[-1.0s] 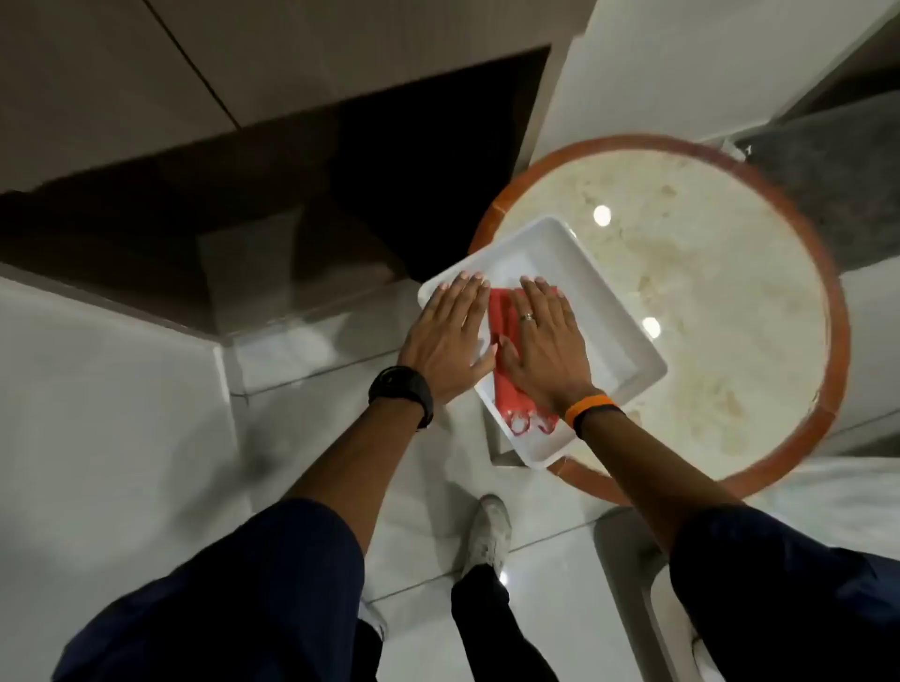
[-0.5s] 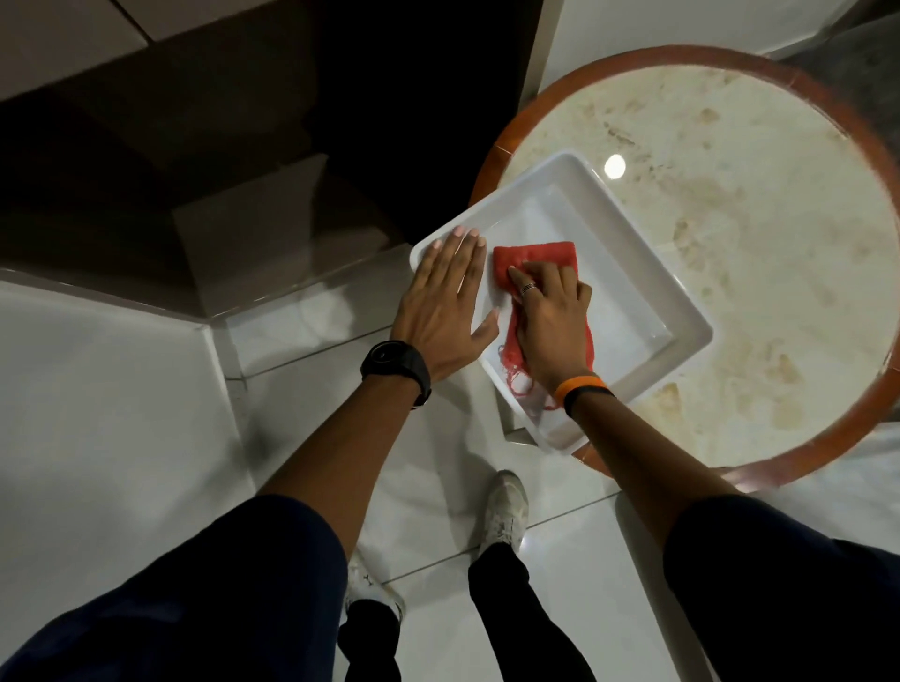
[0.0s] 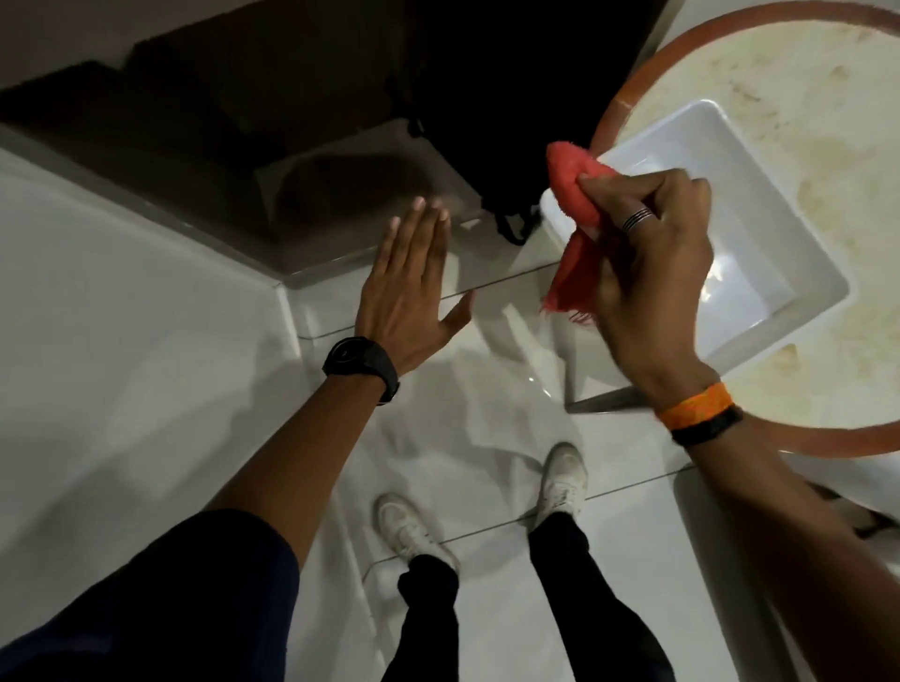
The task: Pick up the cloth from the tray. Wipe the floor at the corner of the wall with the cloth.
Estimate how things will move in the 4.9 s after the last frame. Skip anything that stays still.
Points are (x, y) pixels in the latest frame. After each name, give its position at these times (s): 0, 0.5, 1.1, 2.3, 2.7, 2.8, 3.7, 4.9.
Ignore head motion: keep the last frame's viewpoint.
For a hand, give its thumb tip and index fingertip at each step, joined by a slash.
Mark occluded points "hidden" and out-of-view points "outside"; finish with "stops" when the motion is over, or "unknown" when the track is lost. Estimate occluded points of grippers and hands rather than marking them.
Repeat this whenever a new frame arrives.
red cloth: (579, 232) (363, 384) (319, 412) (316, 371) (319, 379) (321, 374) (327, 426) (343, 473)
left hand: (477, 288)/(435, 216) (298, 381)/(285, 333) (296, 375)/(294, 340) (299, 368)/(291, 335) (298, 369)/(290, 333) (297, 369)/(290, 332) (304, 396)/(298, 355) (316, 449)/(311, 404)
right hand: (607, 210)/(604, 180) (364, 390)/(356, 380) (318, 394)/(323, 388) (308, 368)/(309, 358) (312, 374)/(310, 368) (313, 369)/(312, 358) (325, 425)/(328, 407) (334, 465)/(340, 452)

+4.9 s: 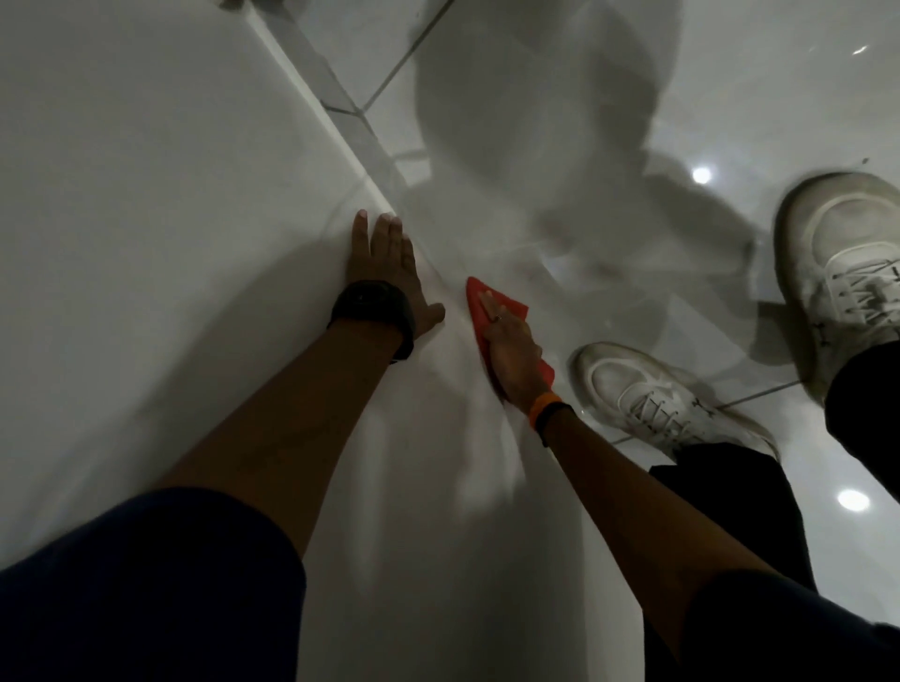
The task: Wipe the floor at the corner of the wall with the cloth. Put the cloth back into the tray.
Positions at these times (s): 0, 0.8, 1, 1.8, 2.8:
red cloth: (503, 332) (522, 364) (516, 362) (780, 153) hidden
left hand: (440, 305)/(401, 227) (454, 340)/(418, 263) (457, 343)/(421, 265) (736, 83)/outside unknown
right hand: (483, 325)/(487, 298) (492, 356)/(495, 317) (499, 354)/(501, 320) (756, 117)/(703, 38) unknown

